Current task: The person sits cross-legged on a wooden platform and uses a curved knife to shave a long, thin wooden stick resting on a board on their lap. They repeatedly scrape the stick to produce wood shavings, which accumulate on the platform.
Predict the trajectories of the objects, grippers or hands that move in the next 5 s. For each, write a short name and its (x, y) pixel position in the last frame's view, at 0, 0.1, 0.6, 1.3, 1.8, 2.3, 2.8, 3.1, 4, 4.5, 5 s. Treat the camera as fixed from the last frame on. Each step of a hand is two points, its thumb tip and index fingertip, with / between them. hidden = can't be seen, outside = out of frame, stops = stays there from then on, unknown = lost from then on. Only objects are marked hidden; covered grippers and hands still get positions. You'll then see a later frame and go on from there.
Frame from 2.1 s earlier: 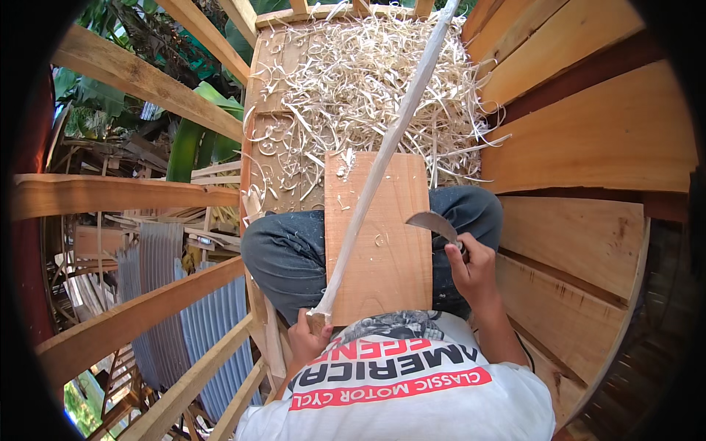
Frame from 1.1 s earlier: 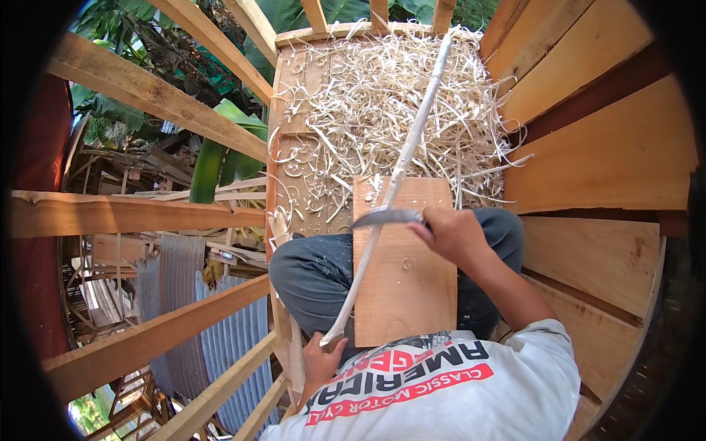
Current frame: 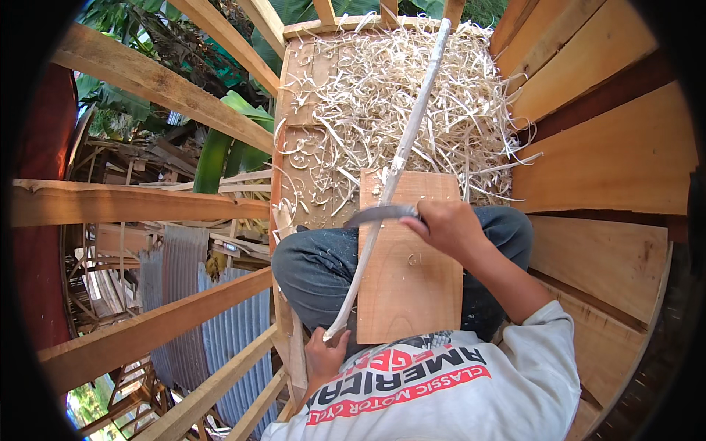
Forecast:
long pale wooden stick: (398, 165) (398, 168) (398, 165) (395, 165) (411, 165) (406, 164) (400, 164) (399, 166) (384, 153) (401, 161) (409, 165)
curved knife: (399, 212) (419, 174) (424, 168) (418, 155) (408, 172) (407, 208) (426, 165) (481, 133) (475, 149) (395, 191) (420, 150)
right hand: (409, 203)/(438, 207) (417, 193)/(444, 199) (415, 194)/(442, 197) (409, 184)/(434, 185) (424, 198)/(427, 203) (438, 212)/(432, 210) (440, 210)/(429, 210) (465, 171)/(453, 170) (475, 176)/(466, 185) (421, 190)/(429, 204) (433, 188)/(438, 198)

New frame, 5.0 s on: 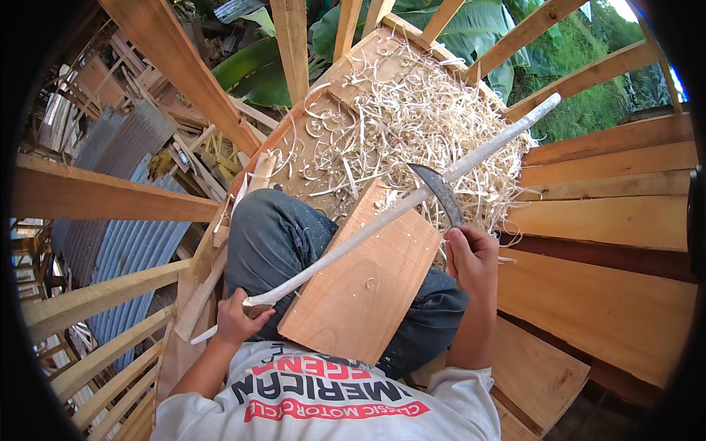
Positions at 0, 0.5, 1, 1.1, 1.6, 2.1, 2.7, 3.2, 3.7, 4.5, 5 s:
long pale wooden stick: (410, 201) (410, 196) (410, 195) (414, 200) (404, 199) (403, 191) (405, 187) (388, 178) (379, 179) (372, 177) (385, 182)
curved knife: (448, 201) (462, 214) (396, 230) (487, 195) (431, 203) (451, 188) (423, 227) (349, 258) (354, 236) (403, 200) (363, 243)
right hand: (437, 237)/(433, 246) (447, 250)/(445, 256) (429, 231)/(440, 240) (439, 227)/(447, 239) (424, 223)/(441, 241) (431, 212)/(449, 230) (419, 239)/(432, 258) (348, 268)/(374, 275) (349, 246)/(384, 255) (404, 206)/(427, 225) (367, 246)/(392, 257)

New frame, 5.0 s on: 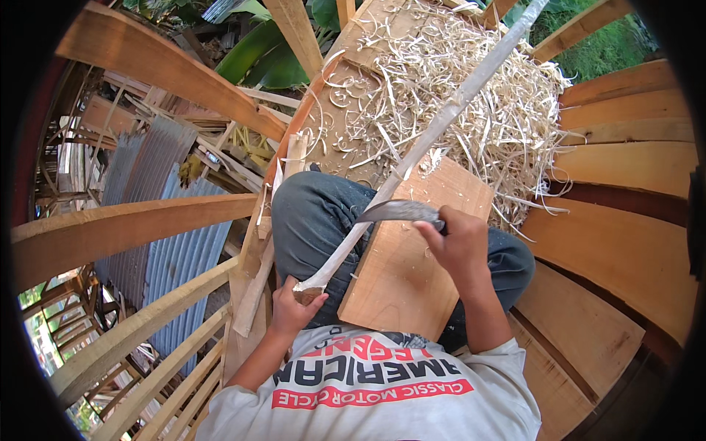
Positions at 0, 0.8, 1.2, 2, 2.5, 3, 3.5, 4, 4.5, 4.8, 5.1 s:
long pale wooden stick: (426, 141) (406, 130) (406, 128) (400, 136) (400, 133) (395, 137) (378, 128) (382, 124) (393, 123) (384, 129) (375, 126)
curved knife: (415, 212) (428, 146) (454, 97) (394, 201) (494, 88) (399, 192) (400, 144) (449, 70) (482, 122) (390, 183) (397, 148)
right hand: (420, 215)/(447, 221) (422, 157)/(460, 176) (454, 111)/(482, 140) (399, 210)/(429, 218) (495, 104)/(500, 142) (395, 206)/(433, 210) (394, 155)/(439, 164) (439, 80)/(471, 114) (476, 132)/(492, 165) (390, 196)/(427, 203) (392, 160)/(439, 168)

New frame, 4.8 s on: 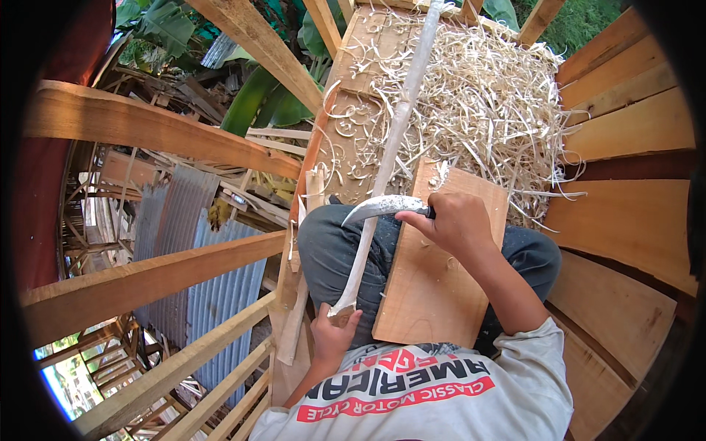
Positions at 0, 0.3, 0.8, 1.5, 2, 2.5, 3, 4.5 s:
long pale wooden stick: (390, 152) (382, 151) (379, 142) (397, 133) (379, 146) (382, 144) (401, 137) (403, 137)
curved knife: (403, 205) (403, 171) (402, 100) (490, 69) (396, 188) (408, 63) (489, 86) (515, 76)
right hand: (403, 218)/(442, 218) (400, 184)/(447, 181) (396, 111)/(445, 123) (489, 83)/(508, 116) (390, 201)/(435, 192) (406, 72)/(454, 87) (487, 98)/(508, 131) (514, 88)/(533, 119)

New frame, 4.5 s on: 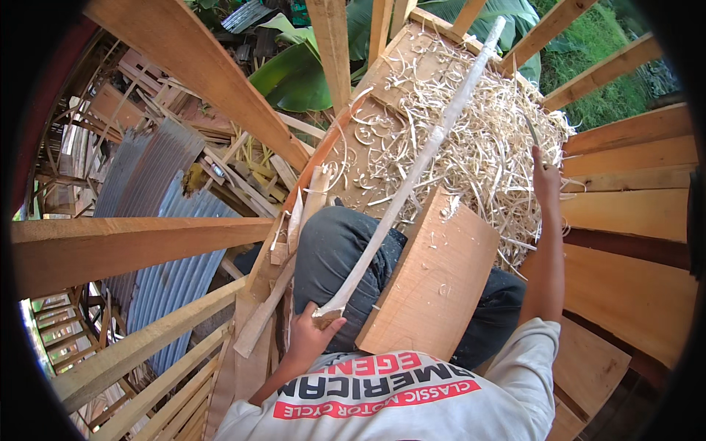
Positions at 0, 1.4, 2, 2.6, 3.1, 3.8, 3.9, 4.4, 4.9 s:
long pale wooden stick: (422, 161) (407, 184) (405, 184) (401, 184) (421, 199) (432, 198) (434, 196) stops
curved knife: (535, 138) (418, 212) (442, 152) (441, 143) (413, 250) (432, 236) (466, 199) (525, 199) (438, 247)
left hand: (344, 322)/(323, 314) (339, 328)/(329, 318) (341, 327)/(331, 320) (342, 326)/(331, 317) (325, 331)/(318, 323) (326, 328)/(316, 321) stops
right hand: (531, 148)/(537, 178) (412, 223)/(451, 224) (436, 164)/(474, 176) (437, 158)/(472, 174) (443, 265)/(436, 272) (451, 253)/(445, 262) (458, 244)/(450, 254) (507, 226)/(496, 231) (449, 279)/(447, 281)

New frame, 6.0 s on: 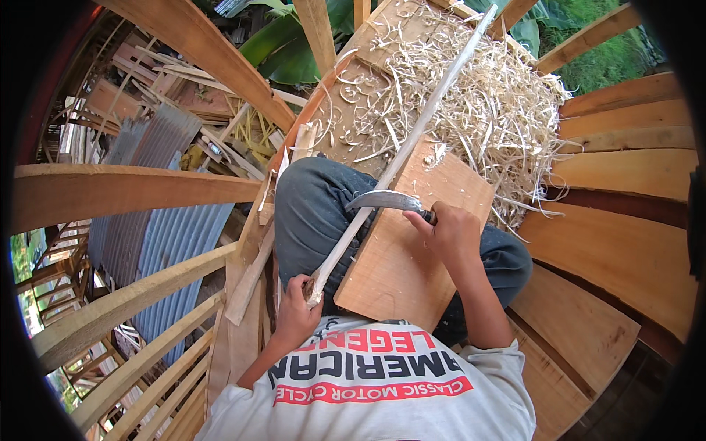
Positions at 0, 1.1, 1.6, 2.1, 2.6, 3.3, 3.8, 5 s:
long pale wooden stick: (410, 146) (405, 138) (408, 130) (406, 132) (507, 111) (530, 158) (530, 179) (513, 191)
curved knife: (402, 202) (442, 153) (400, 170) (439, 158) (469, 226) (473, 241) (528, 205) (509, 216)
left hand: (320, 296)/(307, 278) (324, 295)/(309, 277) (320, 293)/(307, 277) (320, 295)/(306, 278) (366, 279)/(349, 247) (425, 301)/(413, 263) (414, 315)/(402, 282) (400, 309)/(392, 284)
right hand: (407, 215)/(437, 226) (435, 191)/(437, 187) (436, 178)/(438, 166) (443, 196)/(451, 183) (464, 242)/(470, 242) (472, 251)/(495, 258) (538, 218)/(538, 232) (505, 235)/(506, 248)

